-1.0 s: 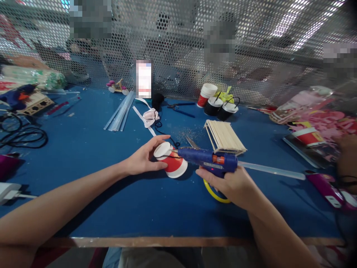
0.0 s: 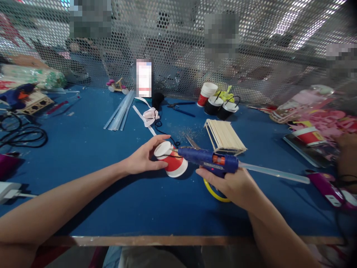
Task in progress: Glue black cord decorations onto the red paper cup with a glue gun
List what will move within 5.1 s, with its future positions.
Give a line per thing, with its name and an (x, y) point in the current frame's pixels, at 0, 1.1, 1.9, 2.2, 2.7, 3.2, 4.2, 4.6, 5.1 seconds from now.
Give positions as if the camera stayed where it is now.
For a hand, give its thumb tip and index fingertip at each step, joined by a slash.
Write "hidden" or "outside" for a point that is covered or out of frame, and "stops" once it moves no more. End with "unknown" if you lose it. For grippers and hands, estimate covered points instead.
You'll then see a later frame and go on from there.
red and white paper cup: (172, 160) (172, 160) (173, 161) (173, 165) (175, 170) (175, 173) (176, 173) (175, 173) (170, 170)
blue hot glue gun: (213, 160) (224, 142) (229, 135) (230, 139) stops
black cord piece: (173, 156) (173, 156) (174, 156) (175, 161) (179, 161) (179, 164) (178, 163) (177, 163) (173, 158)
left hand: (167, 166)/(172, 137) (168, 166)/(171, 138) (168, 167)/(170, 138) (169, 172)/(173, 141) (169, 179)/(178, 146) (170, 182)/(179, 148) (170, 181)/(179, 148) (169, 181)/(179, 149) (172, 175)/(177, 145)
right hand: (200, 172)/(200, 168) (213, 152)/(213, 154) (224, 135)/(227, 135) (180, 165)/(183, 164) (188, 162)/(189, 165) (187, 160)/(188, 165) (183, 157)/(185, 162) (183, 157)/(176, 158) (183, 155)/(178, 158)

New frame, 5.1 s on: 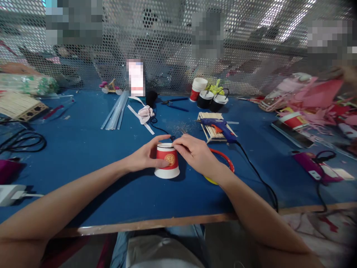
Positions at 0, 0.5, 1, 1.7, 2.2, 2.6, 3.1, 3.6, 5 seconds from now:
red and white paper cup: (167, 160) (167, 160) (166, 161) (165, 161) (166, 162) (166, 162) (165, 162) (166, 162) (163, 149)
left hand: (169, 164)/(172, 137) (170, 161)/(170, 137) (169, 162)/(169, 136) (170, 161)/(171, 138) (171, 162)/(172, 139) (172, 164)/(172, 139) (171, 161)/(171, 139) (171, 162)/(172, 139) (167, 153)/(163, 130)
right hand: (177, 144)/(173, 148) (178, 147)/(174, 149) (178, 147)/(173, 149) (175, 151)/(172, 152) (176, 153)/(173, 154) (176, 152)/(175, 156) (175, 154)/(173, 152) (175, 152)/(175, 153) (179, 148)/(176, 147)

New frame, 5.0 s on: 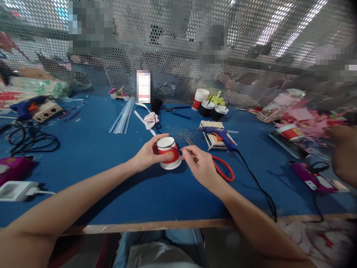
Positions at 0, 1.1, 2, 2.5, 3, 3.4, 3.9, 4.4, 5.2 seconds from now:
red and white paper cup: (168, 153) (167, 153) (171, 145) stops
blue hot glue gun: (220, 135) (220, 135) (208, 134) (202, 148) (200, 150) (201, 150) (200, 152) stops
black cord piece: (173, 147) (171, 150) (170, 140) stops
left hand: (173, 157)/(169, 136) (171, 156)/(168, 132) (171, 146)/(168, 130) (172, 145)/(171, 133) (172, 147)/(171, 136) stops
right hand: (185, 153)/(182, 152) (234, 126)/(234, 123) (201, 144)/(201, 144) (195, 154)/(193, 152) (198, 159)/(189, 160) (198, 159)/(189, 159) (203, 161)/(191, 160) (201, 157)/(191, 157) (199, 161)/(193, 159)

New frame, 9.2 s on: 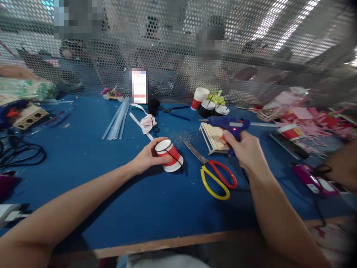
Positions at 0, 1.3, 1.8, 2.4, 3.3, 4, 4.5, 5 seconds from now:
red and white paper cup: (169, 156) (173, 168) (175, 172) (175, 174) (173, 176) (174, 172) (175, 170) (174, 173)
black cord piece: (168, 152) (175, 161) (177, 164) (177, 165) (173, 167) (171, 166) (172, 162) (171, 166)
left hand: (170, 160)/(168, 141) (172, 174)/(177, 148) (173, 178)/(180, 151) (172, 180)/(180, 152) (173, 181)/(180, 151) (175, 178)/(180, 148) (175, 172)/(174, 143) (174, 175)/(180, 149)

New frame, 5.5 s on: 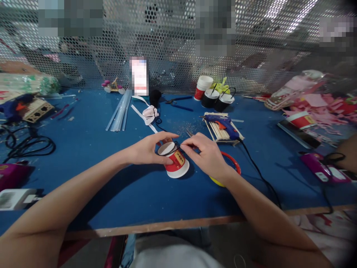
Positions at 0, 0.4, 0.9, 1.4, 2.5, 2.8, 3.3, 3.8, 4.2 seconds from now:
red and white paper cup: (175, 160) (176, 163) (178, 166) (176, 153) (174, 149) stops
blue hot glue gun: (224, 125) (224, 125) (224, 125) (221, 121) (209, 150) (206, 152) stops
black cord piece: (175, 150) (178, 149) (178, 153) (173, 143) (168, 138) stops
left hand: (172, 162)/(179, 137) (174, 165)/(181, 135) (176, 170)/(186, 151) (172, 154)/(175, 136) (171, 151)/(170, 135) stops
right hand: (184, 146)/(182, 149) (189, 141)/(183, 136) (187, 135)/(182, 130) (226, 125)/(227, 125) (202, 157)/(195, 158) (200, 157)/(193, 160) (198, 159)/(192, 162) (198, 158)/(194, 160) (198, 157)/(194, 159)

